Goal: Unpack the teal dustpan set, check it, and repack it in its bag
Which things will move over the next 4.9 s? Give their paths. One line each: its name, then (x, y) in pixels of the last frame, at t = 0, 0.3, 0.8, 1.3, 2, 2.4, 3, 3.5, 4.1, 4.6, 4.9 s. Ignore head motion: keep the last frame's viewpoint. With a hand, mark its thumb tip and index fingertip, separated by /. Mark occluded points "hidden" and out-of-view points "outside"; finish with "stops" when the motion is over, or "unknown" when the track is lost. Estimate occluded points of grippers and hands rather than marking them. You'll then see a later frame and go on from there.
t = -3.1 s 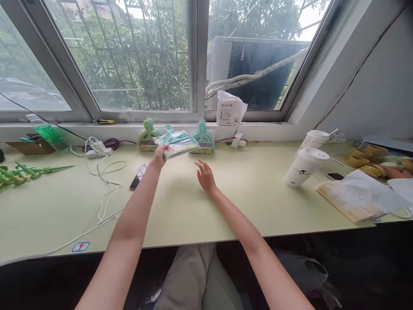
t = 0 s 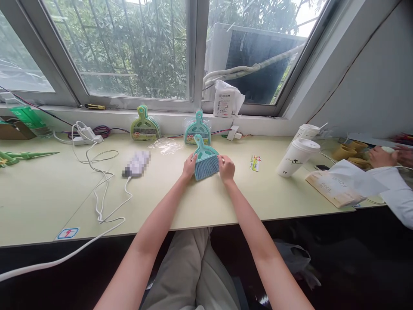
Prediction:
teal dustpan: (206, 160) (209, 166) (193, 165) (203, 169) (218, 172) (215, 172) (215, 172) (216, 167) (188, 154) stops
small teal hand brush: (206, 162) (210, 162) (235, 170) (227, 168) (217, 168) (216, 168) (215, 168) (215, 163) (187, 153) stops
colorful paper label: (255, 163) (255, 163) (255, 163) (255, 163) (255, 163) (255, 163) (255, 163) (255, 163) (222, 157) (207, 172) (211, 174)
right hand: (220, 156)/(217, 158) (219, 155)/(215, 159) (232, 163)/(231, 164) (222, 163)/(223, 162) (212, 167)/(211, 167) (209, 168)/(208, 168) (208, 169)/(208, 168) (215, 159)/(215, 157) (231, 168)/(225, 166) (219, 168)/(210, 168) (211, 169)/(214, 164)

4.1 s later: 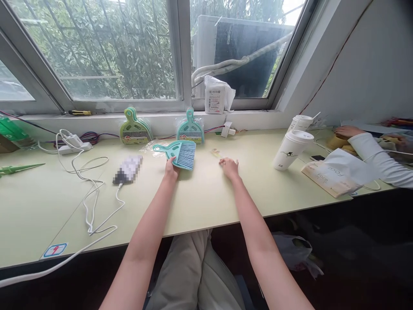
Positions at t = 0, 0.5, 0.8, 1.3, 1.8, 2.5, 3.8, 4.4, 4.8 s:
teal dustpan: (181, 155) (180, 156) (180, 156) (191, 160) (196, 158) (197, 159) (205, 158) (211, 161) (205, 160)
small teal hand brush: (181, 154) (180, 155) (179, 155) (191, 159) (196, 158) (197, 158) (204, 158) (209, 160) (204, 159)
colorful paper label: (217, 155) (202, 172) (206, 174) (221, 151) (200, 165) (202, 163) (210, 160) (215, 162) (210, 161)
clear plastic bag: (154, 148) (154, 148) (154, 148) (154, 148) (154, 148) (154, 148) (168, 166) (168, 161) (177, 153)
left hand: (176, 157)/(176, 154) (175, 157)/(174, 154) (178, 158)/(174, 153) (187, 159)/(184, 154) (194, 162)/(193, 157) (197, 165)/(193, 156) (191, 167)/(190, 166) (178, 168)/(189, 162) (183, 165)/(194, 157)
right hand: (227, 165)/(221, 164) (214, 167)/(206, 167) (207, 169)/(209, 163) (222, 151)/(219, 152) (198, 166)/(200, 156) (201, 163)/(204, 158) (212, 163)/(213, 158) (215, 164)/(217, 158) (209, 164)/(211, 159)

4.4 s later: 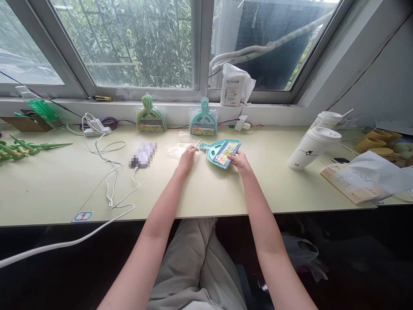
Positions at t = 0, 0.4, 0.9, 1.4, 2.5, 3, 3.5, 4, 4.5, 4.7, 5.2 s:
teal dustpan: (222, 152) (216, 151) (217, 142) (218, 140) (221, 140) (221, 140) (217, 140) stops
small teal hand brush: (221, 152) (215, 150) (217, 142) (217, 139) (221, 139) (221, 139) (216, 139) stops
colorful paper label: (226, 154) (221, 153) (223, 147) (222, 147) (225, 147) (224, 146) (222, 148) stops
clear plastic bag: (182, 148) (191, 140) (202, 129) (211, 130) (220, 138) (220, 138) (217, 137) (216, 137) (216, 140) stops
left hand: (189, 157)/(200, 152) (194, 154)/(205, 148) (195, 139)/(181, 132) (212, 147)/(215, 145) (218, 150)/(214, 146) (211, 146)/(213, 145) (213, 150)/(209, 145) stops
right hand: (226, 156)/(229, 151) (220, 156)/(222, 151) (221, 150)/(223, 148) (220, 149)/(224, 147) (223, 148)/(227, 146) (223, 149)/(228, 146) (220, 150)/(224, 146) (217, 151)/(222, 147) stops

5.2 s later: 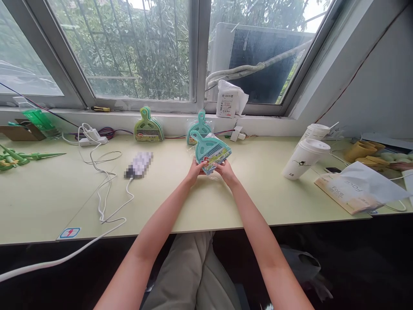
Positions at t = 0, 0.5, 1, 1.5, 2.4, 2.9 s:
teal dustpan: (211, 152) (213, 152) (199, 150) (207, 157) (210, 152) (199, 138)
small teal hand brush: (210, 152) (213, 151) (198, 149) (206, 156) (210, 152) (199, 138)
colorful paper label: (216, 158) (218, 159) (203, 155) (209, 163) (209, 161) (199, 148)
clear plastic bag: (211, 153) (213, 154) (199, 151) (207, 158) (209, 153) (199, 139)
left hand: (209, 161)/(203, 156) (210, 163)/(205, 155) (194, 158)/(196, 156) (200, 164)/(202, 162) (198, 161)/(196, 158) (189, 150)/(189, 148)
right hand: (213, 163)/(218, 159) (215, 163)/(218, 158) (227, 161)/(229, 150) (225, 157)/(224, 158) (221, 159)/(225, 157) (212, 149)/(212, 145)

